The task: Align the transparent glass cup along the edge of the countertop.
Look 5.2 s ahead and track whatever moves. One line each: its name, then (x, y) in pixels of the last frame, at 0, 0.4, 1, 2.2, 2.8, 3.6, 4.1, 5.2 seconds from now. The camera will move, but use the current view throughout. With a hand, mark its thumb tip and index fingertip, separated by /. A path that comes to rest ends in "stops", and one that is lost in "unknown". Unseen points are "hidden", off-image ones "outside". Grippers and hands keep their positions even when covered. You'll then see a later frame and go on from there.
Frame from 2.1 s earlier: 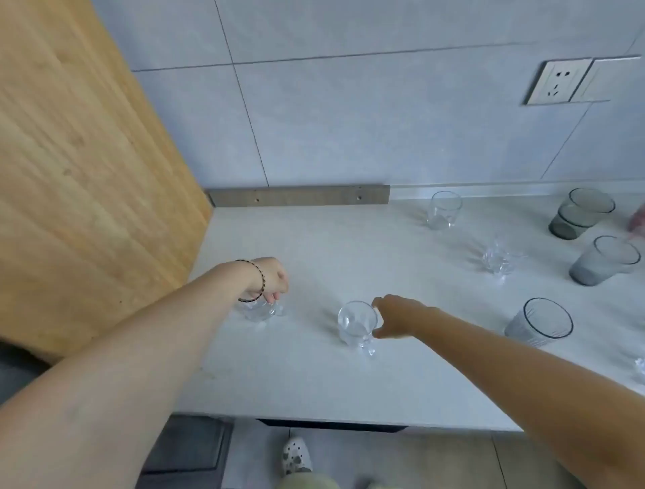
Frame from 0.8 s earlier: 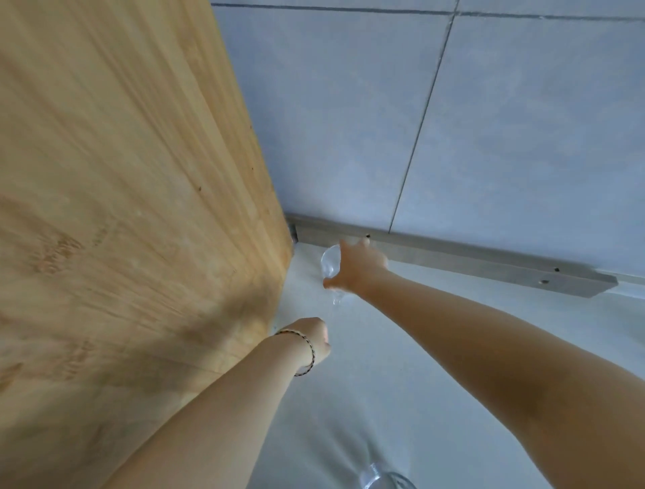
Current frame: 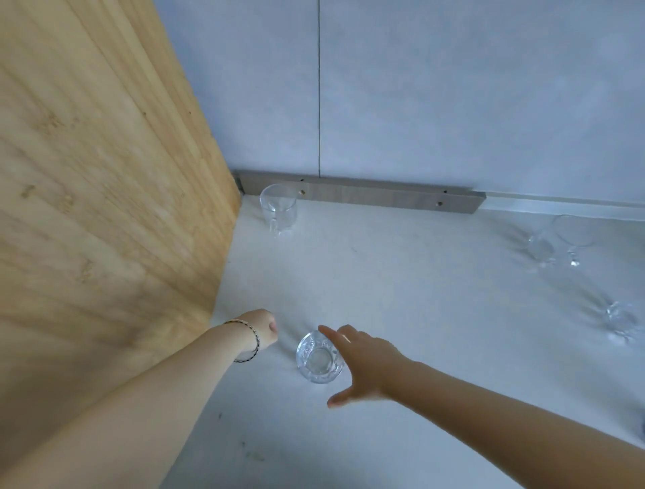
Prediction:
clear glass mug: (319, 357) (321, 345) (335, 210) stops
gray ribbed glass: hidden hidden hidden outside (618, 354) (399, 218) (405, 215) (405, 215)
clear glass mug: (625, 320) (625, 320) (625, 320) (625, 320) (625, 320) (625, 320) (625, 320) (567, 300)
left hand: (266, 330)/(268, 338) (272, 333)/(275, 340) (278, 301)/(280, 301) (502, 365)/(494, 367) (450, 372)/(451, 379) (322, 303)/(329, 311) (356, 301)/(362, 308) (436, 315)/(432, 321)
right hand: (326, 401)/(318, 322) (312, 371)/(327, 319) (321, 215)/(348, 195) outside (619, 368)/(624, 324) (390, 220)/(405, 197) (484, 253)/(489, 228) (598, 284)/(588, 289)

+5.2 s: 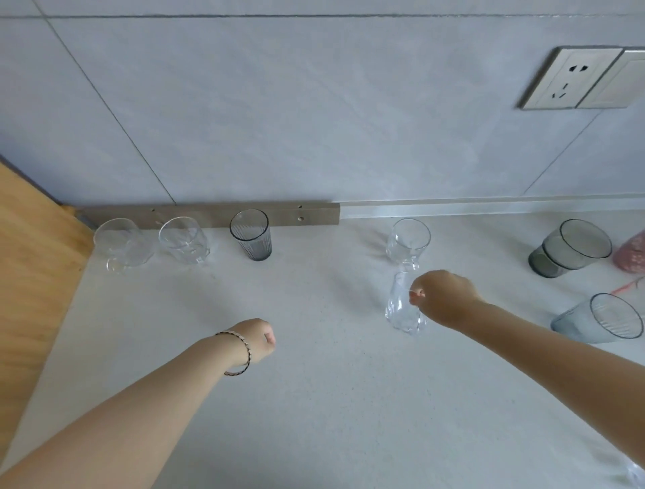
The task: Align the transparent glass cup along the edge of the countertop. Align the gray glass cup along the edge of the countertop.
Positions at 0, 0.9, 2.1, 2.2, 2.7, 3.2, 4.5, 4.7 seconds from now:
clear glass mug: (405, 302) (328, 241) stops
gray ribbed glass: (599, 321) (599, 321) (599, 321) (599, 321) (599, 321) (572, 316) (174, 323) (117, 299)
left hand: (268, 338)/(272, 344) (266, 324)/(270, 331) (321, 340)/(322, 340) (345, 354)/(346, 357) (435, 365)/(430, 366) (454, 397)/(459, 404) (68, 417)/(58, 422) (59, 416)/(47, 421)
right hand: (414, 286)/(413, 292) (376, 248)/(389, 214) (447, 334)/(445, 316) (481, 370)/(480, 349) (643, 404)/(641, 380) (590, 336)/(605, 298) (138, 347)/(164, 292) (81, 320)/(114, 271)

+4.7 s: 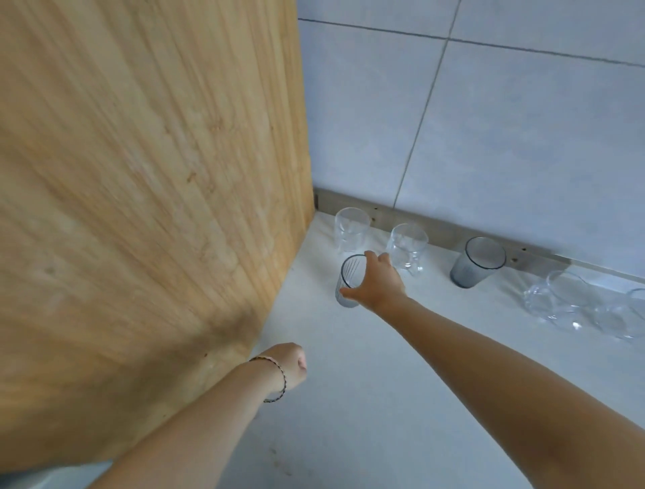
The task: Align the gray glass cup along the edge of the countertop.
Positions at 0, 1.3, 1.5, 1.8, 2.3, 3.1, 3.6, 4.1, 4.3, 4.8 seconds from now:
gray ribbed glass: (352, 280) hidden hidden hidden (327, 276) stops
clear glass mug: outside outside outside outside outside (410, 300) (395, 299) stops
left hand: (294, 364)/(298, 368) outside outside outside outside (338, 379)/(345, 386) (353, 372)/(360, 376) (557, 433)/(562, 448) outside outside
right hand: (340, 291)/(365, 257) outside outside outside outside (401, 311)/(423, 277) (432, 364)/(456, 320) outside outside outside

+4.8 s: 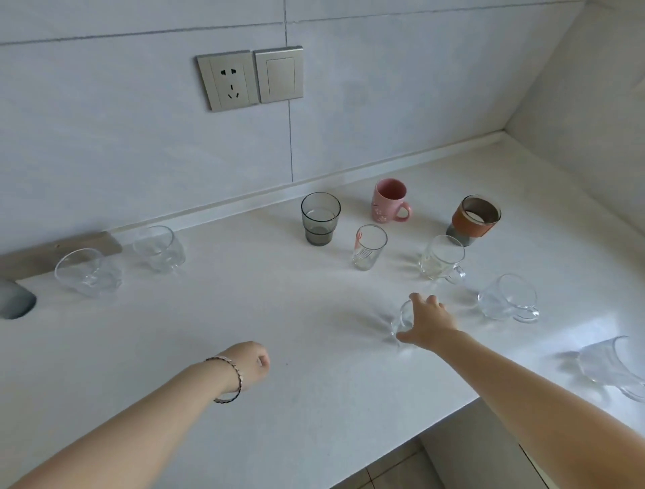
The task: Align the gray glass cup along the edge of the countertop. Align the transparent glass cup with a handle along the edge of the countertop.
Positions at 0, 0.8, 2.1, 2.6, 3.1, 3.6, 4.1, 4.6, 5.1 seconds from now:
clear glass mug: (406, 322) (112, 350) outside stops
clear glass with red print: (369, 247) (369, 247) (369, 247) (369, 247) (366, 245) (303, 276) (103, 321) (71, 324) (70, 327)
left hand: (263, 359)/(268, 365) (3, 456)/(22, 457) (82, 402)/(98, 402) (300, 342)/(302, 346) (284, 341)/(289, 347) (216, 382)/(223, 386) outside/(16, 453) outside (145, 383)/(157, 383)
right hand: (395, 335)/(412, 299) (84, 380)/(107, 323) (196, 358)/(204, 348) (401, 287)/(401, 276) (361, 255)/(377, 226) (296, 292)/(304, 256) (73, 347)/(101, 299) (44, 349)/(79, 295) (256, 350)/(264, 334)

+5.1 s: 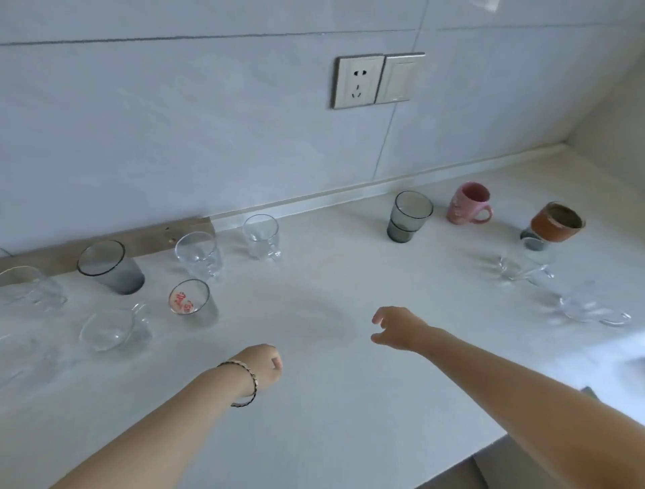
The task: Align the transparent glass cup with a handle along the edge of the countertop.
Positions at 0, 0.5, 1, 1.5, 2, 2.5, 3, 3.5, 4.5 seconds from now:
smoky green-gray tumbler: (409, 216) (409, 216) (403, 216) (365, 249) (273, 277) (268, 281) stops
clear glass mug: (592, 303) (592, 303) (592, 303) (592, 303) (592, 303) (592, 303) (592, 303) (570, 302) (413, 336)
left hand: (277, 359)/(279, 361) (384, 313)/(385, 321) (369, 304)/(373, 311) (310, 336)/(312, 342) (207, 383)/(215, 385) (237, 367)/(243, 371) (413, 316)/(414, 323) (503, 302)/(496, 309) (346, 447)/(350, 449)
right hand: (374, 335)/(373, 321) (453, 249)/(455, 229) (404, 224)/(413, 193) (365, 259)/(370, 220) (256, 292)/(280, 246) (284, 298)/(307, 262) (524, 293)/(518, 290) (599, 311)/(585, 277) (428, 369)/(393, 314)

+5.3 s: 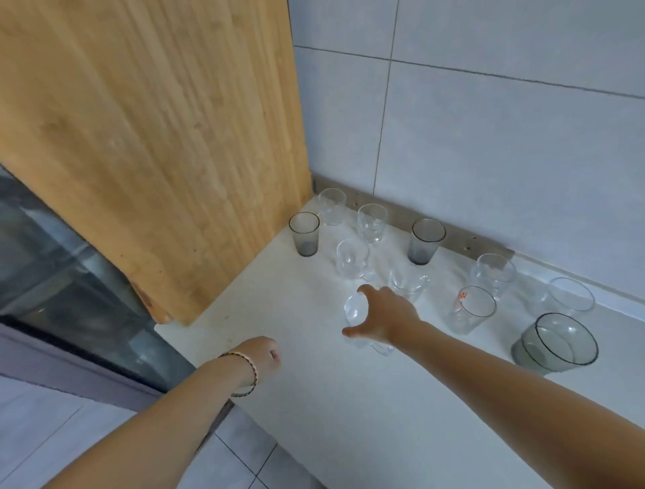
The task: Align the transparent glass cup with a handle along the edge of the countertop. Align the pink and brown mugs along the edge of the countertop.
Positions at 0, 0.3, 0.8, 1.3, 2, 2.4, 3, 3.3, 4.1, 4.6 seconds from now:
clear glass mug: (359, 315) (291, 276) (260, 265) (264, 271) stops
clear glass mug: outside outside outside outside outside outside outside outside outside (385, 337)
left hand: (273, 353)/(272, 360) (248, 325)/(246, 332) (226, 316)/(222, 313) (308, 327)/(303, 329) outside outside outside outside outside (293, 370)/(294, 377)
right hand: (341, 330)/(357, 290) (276, 288)/(298, 261) (240, 271)/(274, 252) (359, 345)/(379, 339) outside outside outside outside outside/(548, 431) (372, 356)/(390, 306)

